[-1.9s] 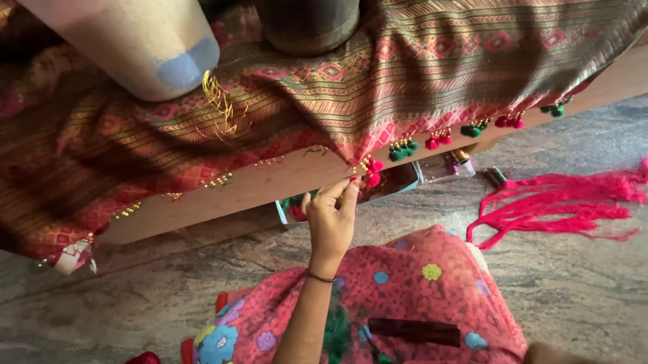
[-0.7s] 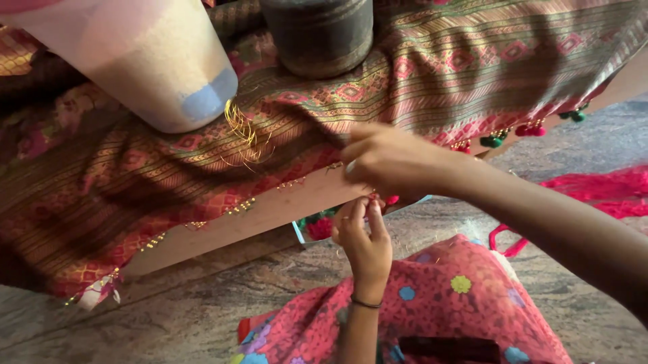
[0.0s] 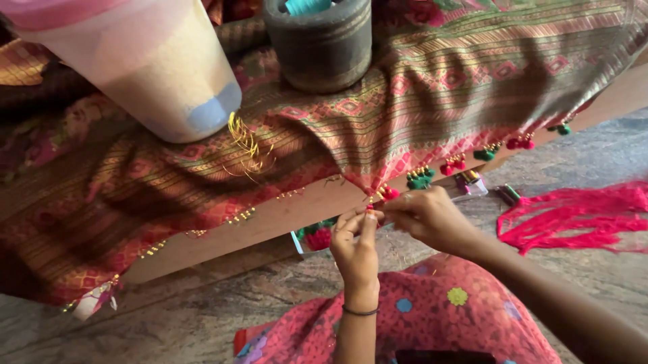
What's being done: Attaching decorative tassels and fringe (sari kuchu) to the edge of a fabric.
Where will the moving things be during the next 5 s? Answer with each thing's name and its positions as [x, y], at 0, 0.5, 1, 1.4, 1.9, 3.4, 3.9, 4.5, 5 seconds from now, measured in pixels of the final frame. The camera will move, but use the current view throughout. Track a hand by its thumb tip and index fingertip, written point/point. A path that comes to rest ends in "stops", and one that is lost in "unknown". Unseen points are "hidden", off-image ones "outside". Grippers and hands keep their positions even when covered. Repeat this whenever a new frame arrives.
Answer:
red tassel with gold beads: [370, 209] [366, 211] [366, 210] [367, 208] [367, 207] [380, 201] [379, 212] stops
left hand: [372, 214]/[379, 214] [368, 215]/[367, 212] [365, 215]/[373, 214] [370, 215]/[369, 214] [368, 213]/[376, 214] [389, 217]/[380, 205] [372, 205]/[374, 204] [379, 210]/[375, 205] [365, 201]/[363, 205]
right hand: [391, 218]/[383, 209] [361, 207]/[355, 194] [385, 218]/[380, 213] [362, 208]/[354, 200] [378, 217]/[370, 206] [385, 199]/[381, 200] [390, 213]/[389, 212] [388, 210]/[383, 201] [395, 210]/[394, 210]

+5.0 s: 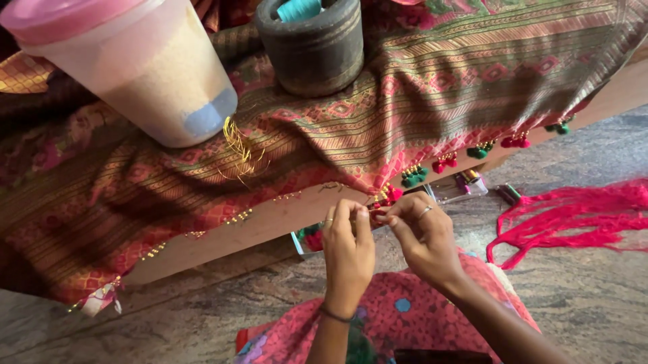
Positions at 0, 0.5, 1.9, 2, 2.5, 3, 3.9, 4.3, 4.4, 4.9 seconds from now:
left hand: [363, 206]/[361, 210] [374, 209]/[372, 205] [369, 203]/[372, 202] [369, 204]/[373, 203] [362, 198]/[366, 203] [378, 195]/[373, 210] [364, 211]/[364, 208] [369, 219]/[371, 222] [368, 220]/[367, 220] [357, 216]/[359, 218]
right hand: [393, 215]/[392, 215] [390, 206]/[387, 197] [381, 214]/[379, 204] [383, 213]/[380, 206] [399, 193]/[397, 189] [388, 194]/[388, 191] [387, 218]/[387, 216] [444, 328]/[452, 324] outside outside

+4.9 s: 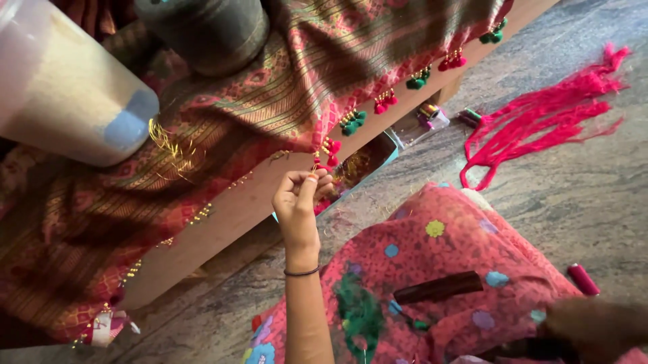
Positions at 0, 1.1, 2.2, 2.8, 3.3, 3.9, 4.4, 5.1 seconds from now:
large black-handled scissors: hidden [417, 202] [430, 147] [415, 141] [411, 135] [414, 144] [481, 279] [430, 189]
left hand: [310, 177]/[314, 178] [310, 180]/[311, 184] [338, 197]/[344, 193] [335, 200]/[343, 198] [328, 203]/[336, 199] [328, 210]/[336, 207] [322, 225]/[329, 214] [322, 222]/[325, 213]
right hand: [562, 352]/[552, 343] [450, 216]/[463, 227] [491, 141]/[469, 124] [463, 125]/[458, 111] [471, 118]/[438, 99] [472, 126]/[448, 111] [519, 309]/[503, 285] [459, 229]/[470, 203]

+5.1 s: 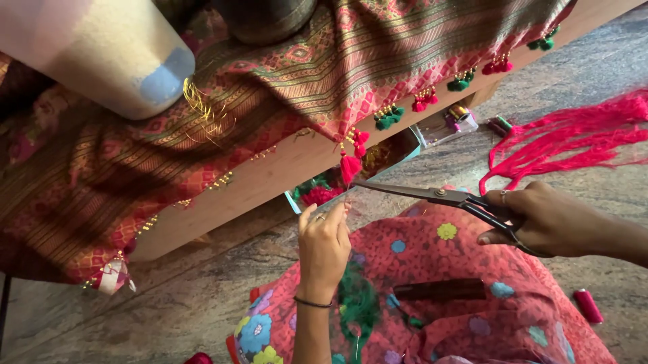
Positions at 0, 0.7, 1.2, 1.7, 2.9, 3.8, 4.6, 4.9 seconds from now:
large black-handled scissors: [458, 199] [467, 206] [490, 345] hidden hidden [522, 339] [439, 164] [442, 162]
dark brown comb: [439, 290] [439, 290] [439, 290] [423, 296] [446, 282] [470, 299] stops
sewing needle: [340, 205] hidden hidden [393, 280] stops
red tassel with gold beads: [349, 167] [349, 167] [349, 167] [354, 155] [348, 158] [364, 160] [354, 165] [353, 163]
left hand: [343, 214]/[347, 206] [364, 241]/[369, 236] [398, 262]/[395, 262] [338, 155]/[341, 149] [351, 157]/[365, 160] [355, 170]/[369, 169] [352, 171]/[364, 170] [350, 170]/[363, 169]
right hand: [483, 245]/[497, 219] [496, 252]/[505, 225] [536, 354]/[518, 339] [439, 291]/[429, 282] [464, 278]/[457, 274] [559, 347]/[550, 336] [471, 203]/[471, 164] [469, 198]/[489, 167]

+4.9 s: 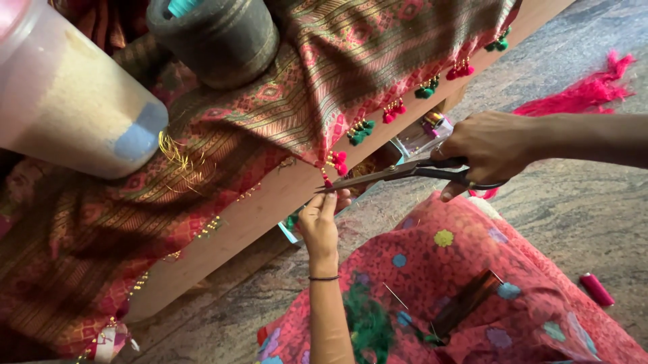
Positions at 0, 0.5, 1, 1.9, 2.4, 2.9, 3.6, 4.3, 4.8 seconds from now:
patterned silk sari: [251, 121] [251, 121] [251, 121] [263, 96] [87, 274] stops
large black-handled scissors: [417, 169] [455, 196] hidden hidden outside stops
length of red silk thread: hidden hidden hidden hidden [484, 179] [537, 156] [617, 166] [430, 227] [407, 301]
left hand: [331, 191]/[343, 189] [321, 201]/[329, 198] [307, 205]/[302, 208] [305, 169]/[307, 161] [370, 274]/[374, 270] [399, 253]/[404, 251] [604, 230]/[565, 149] [342, 244]/[344, 244] [305, 327]/[300, 331]
right hand: [445, 201]/[459, 168] [471, 231]/[481, 206] [539, 346]/[533, 342] [453, 52]/[449, 55] [467, 200]/[464, 192] [505, 167]/[506, 165] [627, 135]/[615, 135] [602, 176]/[591, 177] [350, 345]/[341, 334]

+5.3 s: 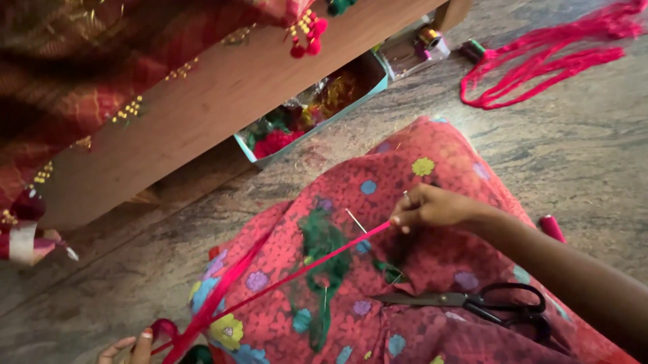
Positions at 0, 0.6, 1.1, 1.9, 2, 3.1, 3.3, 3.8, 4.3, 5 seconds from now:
length of red silk thread: [273, 283] [230, 312] [238, 305] [239, 320] [239, 319] [211, 348] [210, 355] outside outside outside
sewing needle: [355, 220] [355, 220] [355, 220] [355, 220] [355, 220] [353, 210] [347, 214] [335, 215] [326, 234] [336, 257]
left hand: [156, 337]/[152, 336] [275, 244]/[269, 229] [355, 250]/[347, 236] [374, 257]/[365, 243] [373, 261]/[369, 253] [287, 257]/[289, 231] [289, 267]/[286, 233] [288, 279]/[285, 233] [290, 298]/[283, 249] [287, 298]/[282, 253]
right hand: [395, 222]/[395, 227] [367, 222]/[366, 227] [366, 241]/[358, 241] [383, 248]/[380, 249] [384, 251]/[380, 253] [364, 227]/[355, 226] [358, 234]/[348, 233] [352, 240]/[339, 239] [340, 261]/[323, 259] [345, 296]/[340, 294]

